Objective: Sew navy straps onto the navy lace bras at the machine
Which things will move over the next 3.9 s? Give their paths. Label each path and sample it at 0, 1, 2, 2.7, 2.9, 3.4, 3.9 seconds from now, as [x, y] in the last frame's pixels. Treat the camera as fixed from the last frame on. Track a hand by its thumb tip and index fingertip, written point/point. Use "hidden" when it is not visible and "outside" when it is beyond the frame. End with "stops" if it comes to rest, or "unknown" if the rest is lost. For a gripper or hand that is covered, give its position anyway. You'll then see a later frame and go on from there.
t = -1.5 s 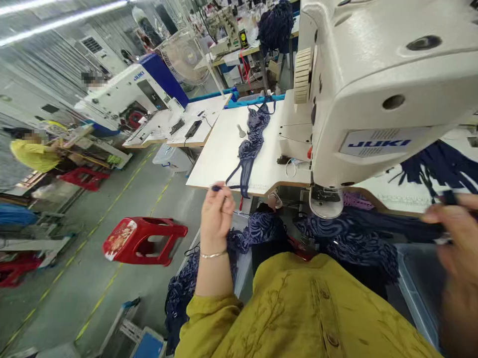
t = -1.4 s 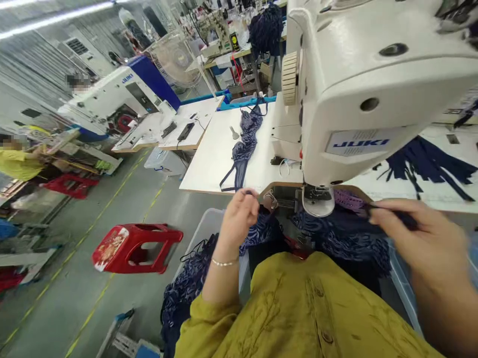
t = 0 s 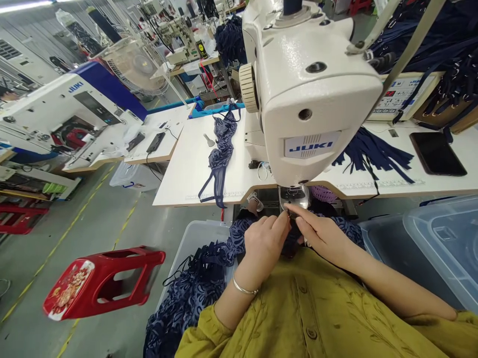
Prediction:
navy lace bra: [293, 231] [300, 232] [297, 230] [303, 230] [307, 229] [311, 227] [312, 228]
left hand: [287, 222]/[287, 217] [289, 226]/[293, 222] [298, 229]/[294, 231] [307, 234]/[308, 232] stops
right hand: [297, 220]/[284, 207] [305, 221]/[300, 213] [300, 225]/[297, 227] [311, 224]/[298, 226] [319, 224]/[309, 225] [313, 232]/[315, 236] [315, 230]/[316, 232]

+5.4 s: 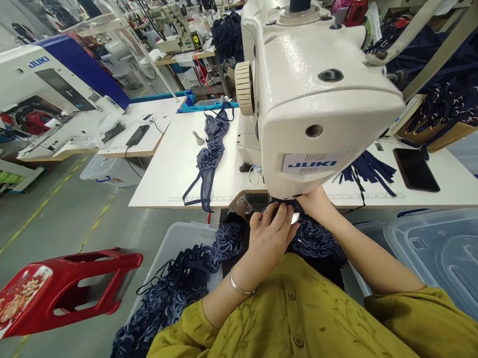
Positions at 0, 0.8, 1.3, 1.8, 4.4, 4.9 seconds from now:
navy lace bra: [306, 231] [306, 229] [305, 229] [306, 231] [220, 258] [235, 255]
right hand: [291, 186]/[286, 185] [290, 186]/[286, 183] [289, 185]/[282, 177] [290, 185]/[282, 178] [269, 248]/[261, 241] [282, 257]/[269, 234]

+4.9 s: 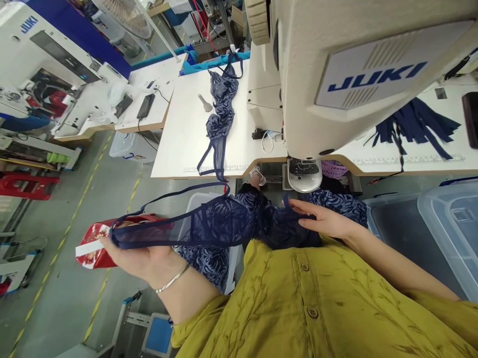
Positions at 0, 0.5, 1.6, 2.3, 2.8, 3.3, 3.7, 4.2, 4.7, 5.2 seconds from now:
navy lace bra: [250, 219] [260, 218] [280, 214] [277, 220] [268, 221] [268, 223] [271, 221] [272, 221] [275, 222] [281, 220]
left hand: [101, 237]/[119, 237] [175, 204]/[187, 210] [244, 206]/[244, 211] [257, 203]/[254, 200] [241, 208]/[244, 204] [245, 216]/[248, 212] [252, 218]/[253, 213] [252, 216]/[255, 214] [252, 213]/[257, 212] [270, 213]/[271, 210]
right hand: [298, 223]/[284, 201] [298, 221]/[285, 199] [306, 214]/[296, 197] [296, 214]/[288, 203] [293, 214]/[286, 206] [289, 217]/[284, 212] [292, 216]/[286, 209] stops

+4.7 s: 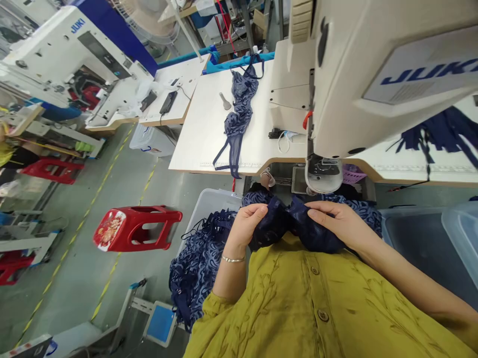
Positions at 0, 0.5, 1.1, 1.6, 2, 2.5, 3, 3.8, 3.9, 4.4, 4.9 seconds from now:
navy lace bra: [290, 219] [297, 218] [304, 218] [305, 218] [305, 218] [313, 216] [333, 211] [340, 203] [341, 201] [346, 198] [348, 198]
left hand: [268, 208]/[271, 209] [286, 209]/[286, 207] [298, 210]/[298, 206] [300, 208]/[302, 205] [300, 208]/[302, 206] [299, 210]/[304, 206] [327, 220]/[328, 208] [322, 191]/[340, 177] [323, 195]/[339, 184] [333, 190]/[330, 176] [333, 187]/[330, 173]
right hand: [307, 212]/[298, 205] [308, 210]/[298, 205] [312, 208]/[304, 206] [313, 209]/[306, 206] [313, 209]/[306, 208] [325, 204]/[318, 200] [329, 194]/[326, 207] [340, 163]/[341, 169] [340, 161]/[340, 168] [336, 151]/[329, 150] [332, 149]/[330, 139]

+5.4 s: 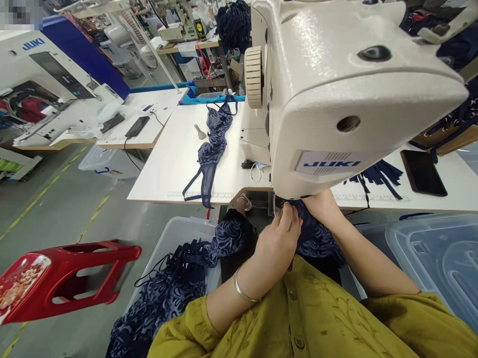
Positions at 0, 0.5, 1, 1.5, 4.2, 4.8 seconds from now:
navy lace bra: [310, 233] [313, 235] [315, 239] [305, 248] [178, 298] [215, 257]
left hand: [297, 223]/[295, 209] [297, 222]/[295, 208] [297, 222]/[295, 208] [293, 223]/[291, 210] [185, 250]/[181, 244] [222, 256]/[219, 251]
right hand: [295, 186]/[292, 180] [296, 186]/[291, 180] [296, 187]/[292, 184] [295, 189]/[293, 191] [245, 244]/[247, 253] [273, 228]/[275, 228]

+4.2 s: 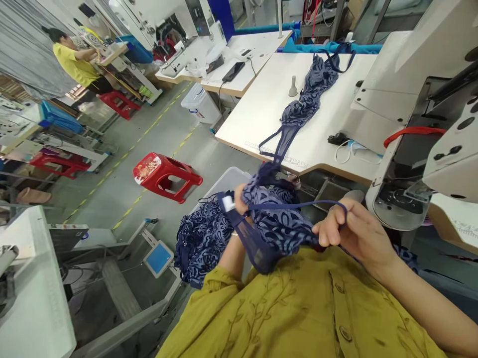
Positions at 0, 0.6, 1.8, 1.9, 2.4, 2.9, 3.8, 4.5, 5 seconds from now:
navy lace bra: [275, 221] [270, 209] [223, 220] [220, 221] [249, 224] stops
navy lace bra: hidden [357, 242] [357, 242] [362, 237] [458, 262] outside hidden hidden hidden
left hand: [247, 191]/[244, 185] [265, 212]/[263, 207] unknown
right hand: [344, 211]/[337, 221] [330, 215]/[332, 216] unknown

